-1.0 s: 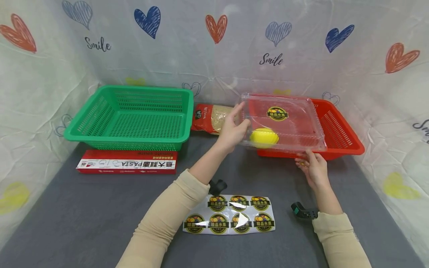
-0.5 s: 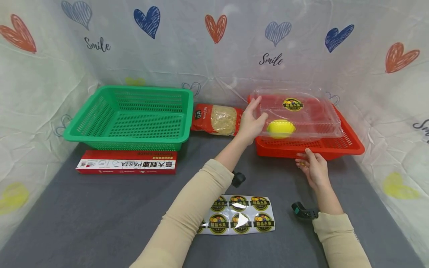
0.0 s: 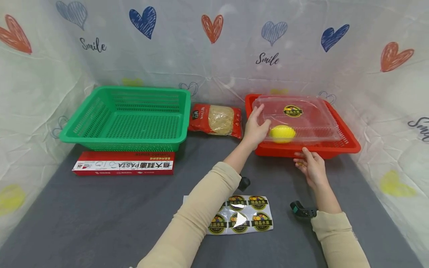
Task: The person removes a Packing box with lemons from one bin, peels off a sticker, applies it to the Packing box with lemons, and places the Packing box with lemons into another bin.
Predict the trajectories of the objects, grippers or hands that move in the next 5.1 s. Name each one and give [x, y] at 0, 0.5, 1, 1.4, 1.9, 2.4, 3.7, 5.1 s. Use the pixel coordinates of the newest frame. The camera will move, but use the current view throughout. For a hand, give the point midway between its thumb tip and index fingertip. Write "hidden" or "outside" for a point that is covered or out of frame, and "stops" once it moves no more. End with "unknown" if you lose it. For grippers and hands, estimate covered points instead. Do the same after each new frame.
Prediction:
clear plastic box with lemon: [296, 121] [292, 124] [288, 126] [287, 126] [286, 125] [286, 126] [290, 128] [291, 128]
left hand: [266, 111] [267, 114] [268, 116] [270, 118] [272, 119] [274, 127] [269, 136] [276, 135]

